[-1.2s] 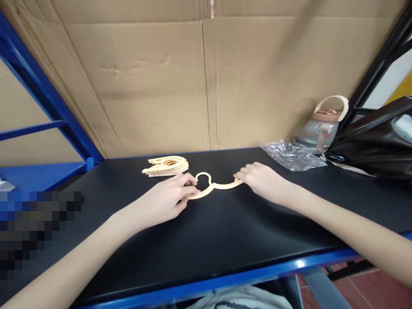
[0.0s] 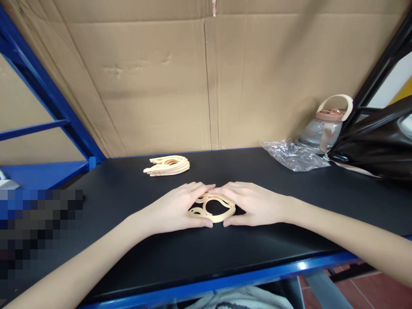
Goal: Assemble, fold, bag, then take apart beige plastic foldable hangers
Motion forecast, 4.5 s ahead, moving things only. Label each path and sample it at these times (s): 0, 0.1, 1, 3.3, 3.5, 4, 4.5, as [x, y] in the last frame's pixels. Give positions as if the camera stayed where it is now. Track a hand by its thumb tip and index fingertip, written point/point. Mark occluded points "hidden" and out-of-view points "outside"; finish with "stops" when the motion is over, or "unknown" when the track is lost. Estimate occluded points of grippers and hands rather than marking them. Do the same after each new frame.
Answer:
beige foldable hanger: [213, 208] [210, 206] [172, 159] hidden hidden hidden hidden
stack of folded beige hangers: [168, 166] [168, 166] [168, 166] [207, 167] stops
left hand: [210, 223]/[215, 188] [208, 223]/[213, 190] [171, 172]/[171, 154] [190, 145]/[194, 149] [199, 176]/[197, 156] [198, 179]/[196, 156] [200, 175]/[192, 154]
right hand: [225, 226]/[210, 196] [223, 219]/[210, 188] [228, 200]/[220, 188] [218, 153]/[221, 149] [215, 171]/[216, 152] [218, 165]/[221, 147] [277, 155]/[285, 150]

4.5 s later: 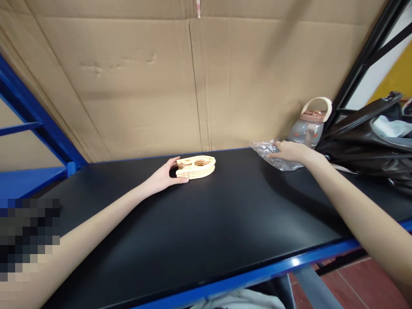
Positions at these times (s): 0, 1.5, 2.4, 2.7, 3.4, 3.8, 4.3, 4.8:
clear plastic bag: [277, 155] [213, 231] [188, 241] [178, 242] [172, 237] [171, 239] [170, 239] [168, 243]
left hand: [188, 179]/[181, 157] [218, 212]/[223, 208] [214, 208]/[221, 212] [202, 209]/[198, 218] [199, 208]/[204, 213] [199, 209]/[203, 214] stops
right hand: [266, 156]/[273, 150] [240, 167]/[223, 168] [223, 205]/[219, 207] [214, 224]/[206, 201] [190, 160]/[189, 145] [180, 170]/[181, 157] [186, 173]/[183, 160] [188, 167]/[187, 149]

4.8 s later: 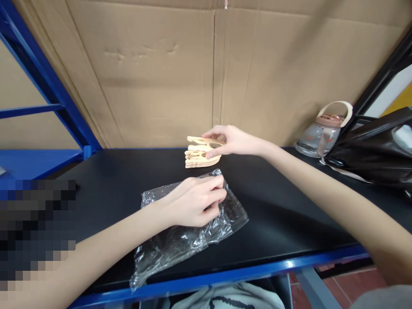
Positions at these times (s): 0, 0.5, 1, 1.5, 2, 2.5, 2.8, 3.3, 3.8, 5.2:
beige foldable hanger: [207, 146] [241, 198] [231, 201] [231, 196] [233, 190] [214, 188] [205, 187] [205, 185] [206, 185] [191, 188]
clear plastic bag: [187, 227] [189, 225] [193, 225] [191, 223] [199, 226] [199, 226] [194, 215] [192, 214] [195, 210] [195, 208]
left hand: [214, 200]/[215, 206] [216, 197]/[216, 202] [223, 200]/[221, 203] [220, 197]/[221, 199] [227, 199]/[227, 201] [225, 193]/[231, 190] [209, 181]/[209, 175] [213, 196]/[217, 179] [215, 192]/[216, 173] [195, 199]/[205, 180]
right hand: [206, 158]/[204, 141] [242, 218]/[232, 195] [220, 213]/[221, 200] [238, 208]/[231, 190] [226, 207]/[225, 189] [222, 197]/[227, 183] [223, 189]/[225, 187] [224, 197]/[212, 187] [227, 193]/[217, 196] [226, 223]/[209, 192]

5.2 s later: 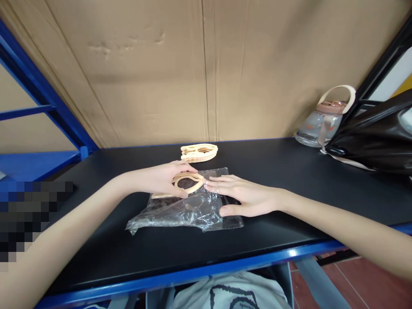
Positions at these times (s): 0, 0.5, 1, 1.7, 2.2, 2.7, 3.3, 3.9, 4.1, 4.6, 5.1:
beige foldable hanger: hidden hidden [197, 153] [197, 156] [212, 164] [245, 157] [232, 193] [214, 202] [212, 202] [210, 212] [208, 208]
clear plastic bag: [188, 204] [189, 202] [189, 204] [190, 203] [190, 205] [190, 205] [185, 206] [175, 207] [175, 207] [173, 212] [179, 209]
left hand: [189, 195]/[199, 175] [192, 167]/[191, 162] [189, 163]/[186, 161] [192, 168]/[188, 148] [206, 177]/[205, 148] [205, 174]/[216, 161] [204, 183]/[217, 174] [205, 188]/[213, 175] [203, 187]/[210, 178] [207, 211]/[212, 181] [210, 215]/[213, 178]
right hand: [219, 217]/[203, 187] [224, 173]/[220, 179] [223, 174]/[222, 180] [222, 176]/[221, 181] [223, 183]/[219, 142] [245, 170]/[241, 148] [240, 209]/[230, 184] [220, 209]/[222, 188] [227, 201]/[233, 195] [235, 216]/[226, 206] [230, 202]/[228, 200]

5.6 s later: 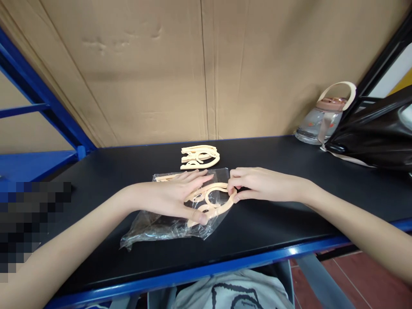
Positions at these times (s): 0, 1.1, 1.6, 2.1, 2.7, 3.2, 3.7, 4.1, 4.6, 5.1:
beige foldable hanger: [170, 179] [170, 179] [170, 179] [187, 191] [186, 189] [186, 190] [176, 183] [189, 186] stops
beige foldable hanger: [210, 203] [190, 222] [188, 223] [208, 214] [201, 215] [201, 214] [209, 209] [192, 218] [187, 220] [187, 220]
clear plastic bag: [178, 211] [176, 211] [176, 210] [185, 212] [187, 212] [188, 211] [198, 209] [199, 211] [201, 208] [199, 207]
left hand: [205, 223]/[214, 175] [209, 189]/[209, 176] [206, 200]/[210, 177] [207, 183]/[210, 171] [197, 197]/[207, 183] [200, 199]/[210, 181] [208, 238]/[215, 176] [209, 236]/[214, 175] [208, 180]/[207, 155] [194, 168]/[195, 151]
right hand: [233, 202]/[235, 201] [227, 241]/[216, 227] [220, 218]/[205, 215] [230, 200]/[220, 200] [230, 208]/[220, 195] [230, 213]/[223, 196] [235, 206]/[230, 195] [230, 209]/[222, 208] [232, 207]/[225, 204] [231, 203]/[210, 185]

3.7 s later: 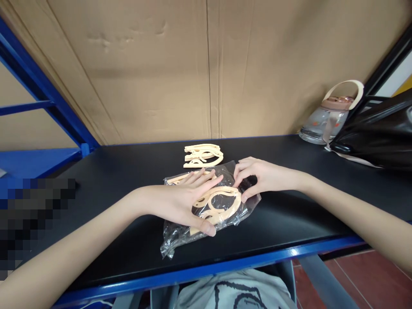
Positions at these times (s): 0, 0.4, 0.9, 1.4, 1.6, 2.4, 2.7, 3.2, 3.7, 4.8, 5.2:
beige foldable hanger: [182, 181] [194, 184] stops
beige foldable hanger: [214, 207] [198, 216] [192, 218] stops
beige foldable hanger: hidden hidden hidden [204, 154] [204, 154] [202, 154] [210, 149] [248, 178] [241, 184] [228, 190] [249, 185]
left hand: [214, 236]/[219, 174] [214, 235]/[218, 174] [213, 178]/[211, 154] [198, 166]/[199, 149] [199, 168]/[197, 145] [192, 163]/[192, 145] [199, 161]/[203, 147] [217, 182]/[230, 167] [214, 177]/[226, 171] [222, 203]/[215, 182] [229, 200]/[225, 199]
right hand: [240, 204]/[234, 194] [234, 208]/[226, 207] [237, 205]/[229, 203] [236, 201]/[215, 183] [236, 185]/[220, 181] [242, 170]/[229, 173] [237, 165]/[231, 145] [237, 186]/[233, 177] [234, 182]/[231, 176] [234, 214]/[216, 169] [251, 201]/[243, 185]

